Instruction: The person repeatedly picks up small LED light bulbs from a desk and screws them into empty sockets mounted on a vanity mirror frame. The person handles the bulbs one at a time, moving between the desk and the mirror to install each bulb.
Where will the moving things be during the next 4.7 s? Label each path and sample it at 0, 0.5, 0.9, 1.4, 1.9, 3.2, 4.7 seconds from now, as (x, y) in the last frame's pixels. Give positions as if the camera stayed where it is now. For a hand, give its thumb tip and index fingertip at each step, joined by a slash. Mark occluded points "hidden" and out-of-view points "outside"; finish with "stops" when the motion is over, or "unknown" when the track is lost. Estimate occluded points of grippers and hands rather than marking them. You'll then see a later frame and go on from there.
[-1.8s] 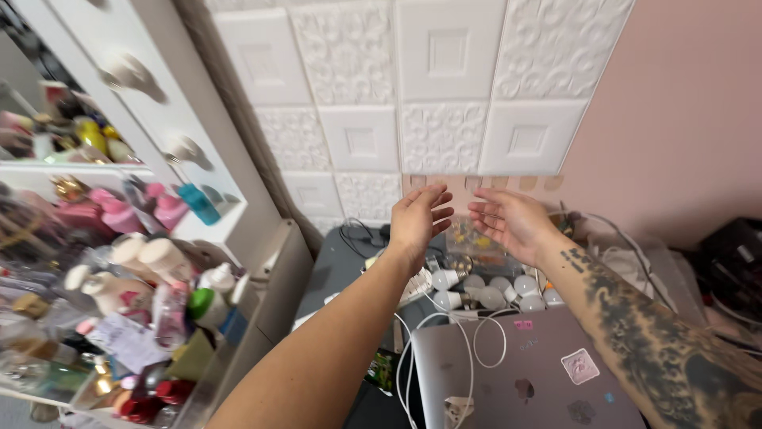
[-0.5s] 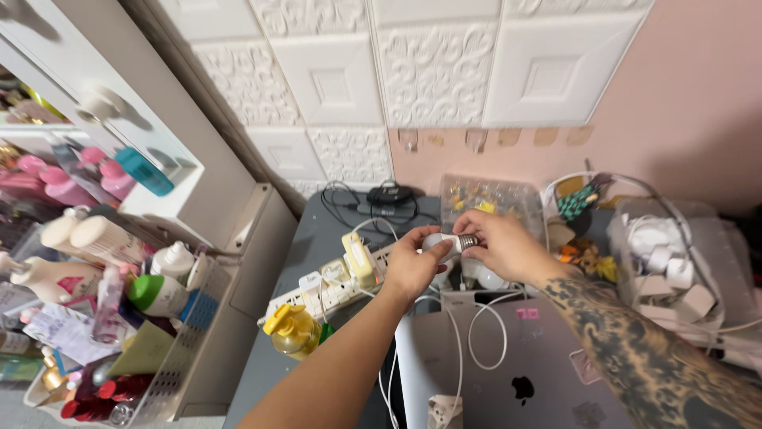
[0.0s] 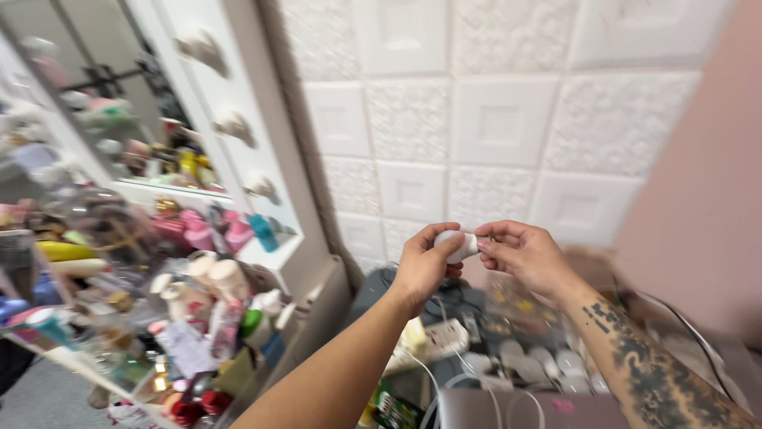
small white LED bulb: (456, 245) (263, 218) (8, 225) outside outside outside outside
left hand: (458, 237)/(458, 230) (280, 203)/(290, 187) (36, 204)/(61, 187) outside outside outside outside
right hand: (487, 243)/(478, 236) (361, 169)/(336, 180) (147, 178)/(137, 180) outside outside outside (26, 22)/(23, 30)

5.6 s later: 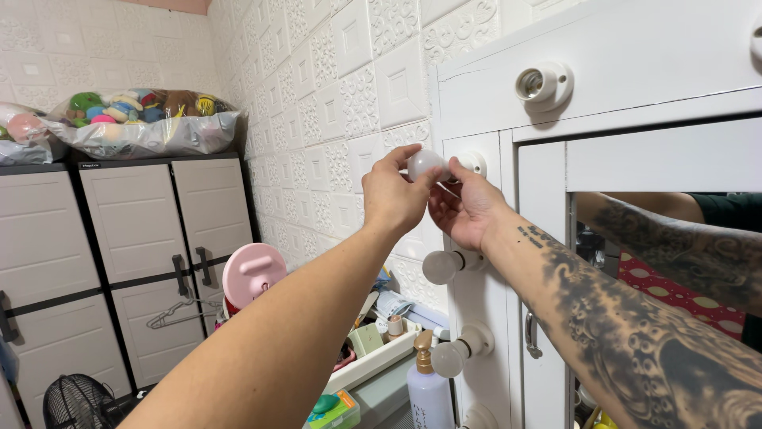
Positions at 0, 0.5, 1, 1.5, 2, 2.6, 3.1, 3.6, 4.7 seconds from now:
left hand: (437, 171)/(419, 149) (444, 172)/(430, 160) (443, 167)/(420, 160) (430, 191)/(442, 154) (439, 164)/(417, 175) (442, 187)/(427, 163) (444, 174)/(421, 167) (439, 194)/(433, 150) (432, 195)/(438, 155)

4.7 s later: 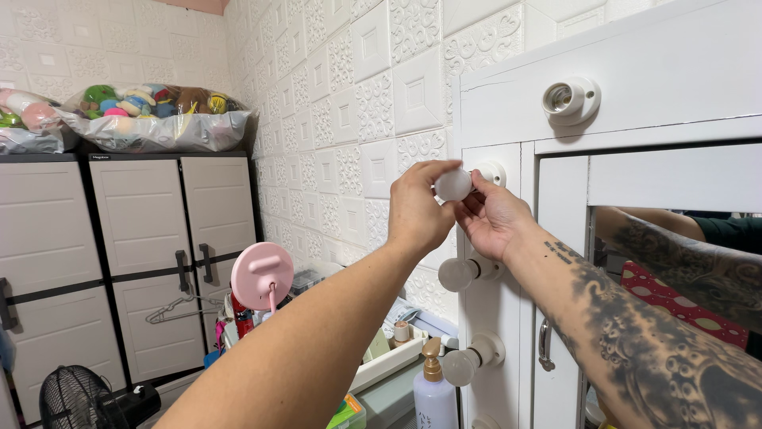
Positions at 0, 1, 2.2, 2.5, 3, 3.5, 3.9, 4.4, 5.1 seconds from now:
small white LED bulb: (454, 185) (460, 185) (461, 187) (463, 183) (463, 180) (459, 180) (459, 180) (460, 180) (489, 157)
left hand: (452, 201)/(460, 162) (452, 210)/(464, 170) (451, 214)/(462, 168) (466, 167)/(440, 186) (456, 201)/(465, 166) (470, 173)/(435, 176) (471, 174)/(442, 183) (476, 185)/(446, 177) (424, 173)/(435, 189)
right hand: (479, 173)/(468, 180) (484, 176)/(472, 181) (483, 175)/(473, 183) (481, 170)/(473, 182) (484, 171)/(475, 180) (481, 174)/(471, 179) (483, 172)/(471, 177) (485, 174)/(475, 181) (531, 182)/(500, 197)

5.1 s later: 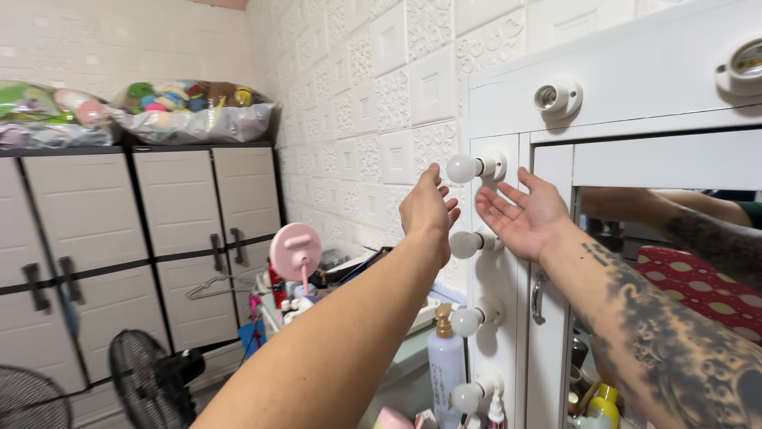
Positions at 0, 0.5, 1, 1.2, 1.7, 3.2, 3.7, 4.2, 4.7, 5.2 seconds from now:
left hand: (432, 166)/(442, 179) (431, 179)/(458, 184) (433, 214)/(479, 221) (424, 290)/(494, 269) unknown
right hand: (521, 172)/(497, 185) (601, 155)/(544, 175) (751, 185)/(631, 212) outside/(741, 259) unknown

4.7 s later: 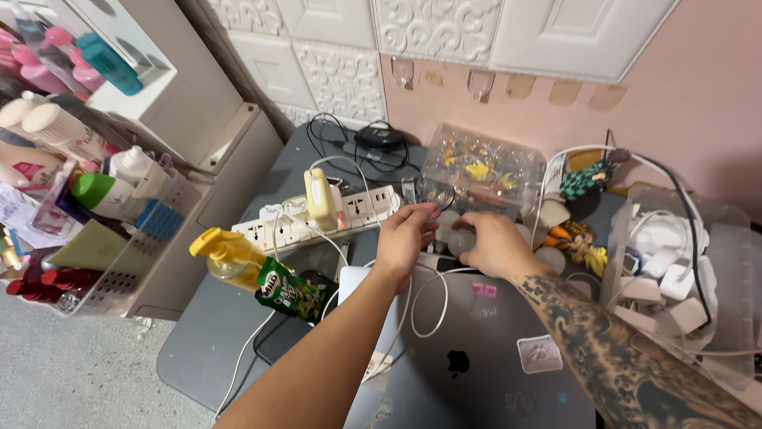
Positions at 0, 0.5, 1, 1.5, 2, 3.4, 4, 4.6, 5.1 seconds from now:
small white LED bulb: (461, 241) (463, 230) (451, 228) (448, 223) (455, 227) outside outside outside outside
left hand: (425, 209)/(435, 206) (457, 226)/(442, 209) (449, 215)/(444, 218) (444, 213)/(443, 203) (467, 241)/(458, 211) outside outside outside outside
right hand: (464, 257)/(459, 228) (460, 249)/(466, 211) (458, 244)/(460, 217) (473, 220)/(466, 213) (492, 219)/(483, 216) outside outside outside outside

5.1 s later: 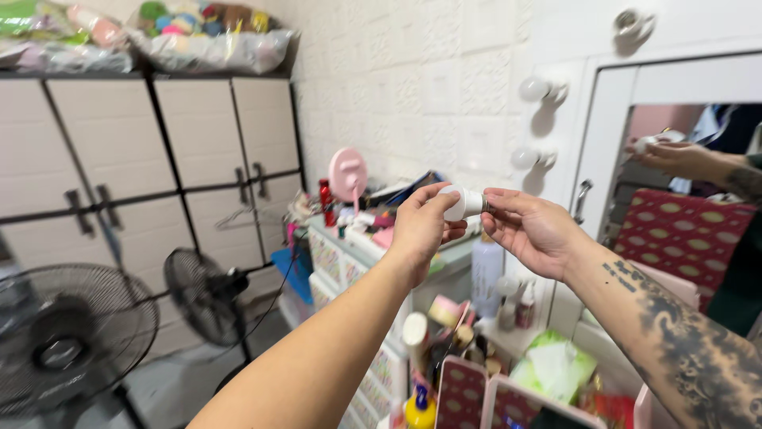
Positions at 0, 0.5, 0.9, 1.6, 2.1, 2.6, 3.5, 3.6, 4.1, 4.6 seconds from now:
small white LED bulb: (462, 203) (512, 130) (521, 85) (560, 45) (565, 49) (565, 49) (571, 46) stops
left hand: (453, 193)/(452, 188) (512, 117)/(503, 117) (526, 74)/(509, 70) (571, 47)/(558, 23) (579, 58)/(584, 20) (584, 37)/(544, 41) (567, 69)/(587, 31) (563, 70)/(591, 32) (592, 39)/(552, 53) (582, 69)/(580, 28)
right hand: (496, 195)/(487, 196) (543, 122)/(536, 123) (543, 92)/(537, 90) (581, 40)/(564, 54) (585, 36)/(563, 55) (588, 41)/(574, 49) (596, 32)/(572, 47) stops

